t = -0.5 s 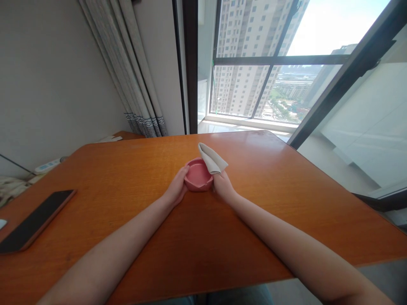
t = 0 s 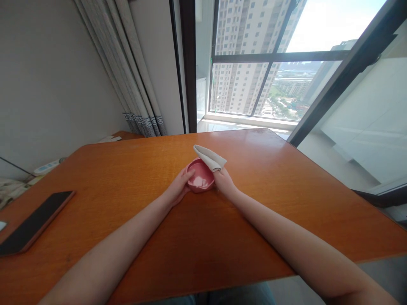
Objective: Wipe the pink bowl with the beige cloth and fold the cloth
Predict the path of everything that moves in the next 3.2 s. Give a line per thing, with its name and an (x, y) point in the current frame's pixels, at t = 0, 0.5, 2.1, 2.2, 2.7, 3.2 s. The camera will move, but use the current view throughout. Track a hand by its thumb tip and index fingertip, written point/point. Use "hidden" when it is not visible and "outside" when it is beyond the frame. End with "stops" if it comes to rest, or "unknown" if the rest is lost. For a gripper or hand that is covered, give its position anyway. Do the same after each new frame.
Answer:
pink bowl: (200, 176) (200, 170) (194, 170) (195, 173) stops
beige cloth: (211, 158) (217, 157) (210, 176) (213, 172) (213, 172) (213, 169)
left hand: (197, 169)/(201, 162) (193, 166)/(195, 158) (184, 164)/(187, 161) (188, 167)/(187, 163) stops
right hand: (211, 161)/(206, 152) (213, 162)/(208, 153) (210, 164)/(204, 163) stops

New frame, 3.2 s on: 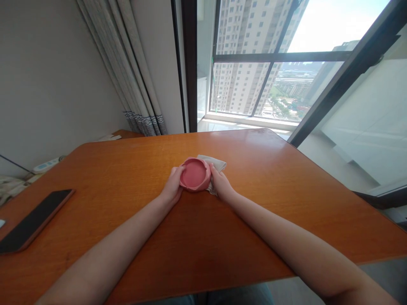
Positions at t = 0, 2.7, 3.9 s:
pink bowl: (195, 174) hidden (249, 155)
beige cloth: (213, 169) (195, 194) (195, 194)
left hand: (187, 165)/(187, 165) (199, 174)/(200, 170) (203, 182)/(205, 181)

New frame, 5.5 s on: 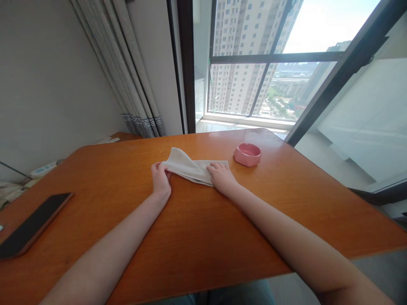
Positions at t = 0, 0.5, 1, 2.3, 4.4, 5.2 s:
beige cloth: (193, 169) (197, 171) (193, 177) (192, 172) (276, 183) (276, 183)
left hand: (166, 168)/(162, 165) (195, 181)/(201, 172) (183, 173)/(182, 165) (196, 181)/(203, 178) (193, 183)/(197, 182) (194, 187)/(193, 189)
right hand: (213, 176)/(206, 169) (217, 171)/(208, 165) (213, 174)/(205, 168) (203, 177)/(199, 177) (234, 157)/(238, 164) (196, 184)/(196, 188)

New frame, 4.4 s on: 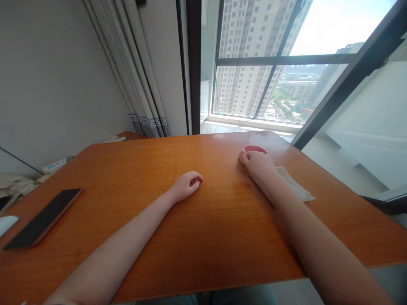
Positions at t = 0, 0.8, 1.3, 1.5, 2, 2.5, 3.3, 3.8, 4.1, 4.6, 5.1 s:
pink bowl: (253, 154) (253, 157) (253, 157) (253, 157) (252, 155) (206, 167) (150, 153) (128, 161) (127, 162) stops
beige cloth: (289, 185) (289, 185) (289, 185) (289, 185) (289, 185) (289, 185) (289, 185) (280, 186) (259, 187) (230, 188) (187, 188)
left hand: (198, 183)/(202, 182) (200, 187)/(198, 189) (200, 187)/(198, 189) (200, 187)/(201, 187) (197, 181)/(200, 179) (201, 183)/(206, 172) (158, 161)/(157, 160) (138, 165)/(136, 165) (137, 166)/(136, 166) (205, 186)/(211, 181) (188, 193)/(184, 188)
right hand: (239, 158)/(243, 166) (201, 184)/(201, 188) (201, 184)/(201, 188) (206, 179)/(208, 183) (244, 160)/(250, 159) (206, 180)/(207, 175) (244, 163)/(244, 165) (253, 169)/(257, 173) unknown

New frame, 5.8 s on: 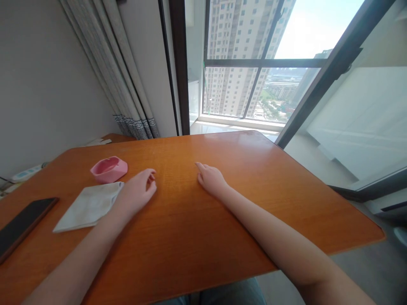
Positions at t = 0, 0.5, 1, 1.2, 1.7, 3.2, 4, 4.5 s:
pink bowl: (109, 169) (109, 169) (109, 169) (109, 169) (109, 169) (184, 168) (185, 173) (185, 173)
beige cloth: (90, 206) (90, 206) (90, 206) (90, 206) (90, 206) (90, 206) (102, 204) hidden
left hand: (153, 183)/(154, 175) (190, 177)/(185, 180) (188, 179)/(186, 182) (188, 180)/(187, 182) (189, 180)/(187, 183) (189, 181)/(186, 179) (105, 191)/(109, 184) unknown
right hand: (201, 174)/(197, 165) (194, 177)/(190, 169) (190, 174)/(189, 176) (190, 174)/(189, 177) (190, 174)/(189, 176) (198, 160)/(195, 152) (193, 163)/(189, 160) (192, 162)/(188, 161)

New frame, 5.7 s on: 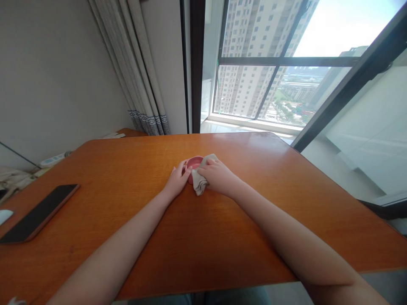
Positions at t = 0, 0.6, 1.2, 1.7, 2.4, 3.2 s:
pink bowl: (195, 166) (186, 161) stops
beige cloth: (203, 175) (195, 174) (195, 176) stops
left hand: (191, 168)/(191, 162) (185, 167)/(179, 156) (184, 167)/(176, 153) (182, 169)/(181, 153) (184, 167)/(179, 156) (185, 168)/(179, 155)
right hand: (203, 179)/(201, 178) (192, 175)/(193, 177) (193, 176)/(193, 178) stops

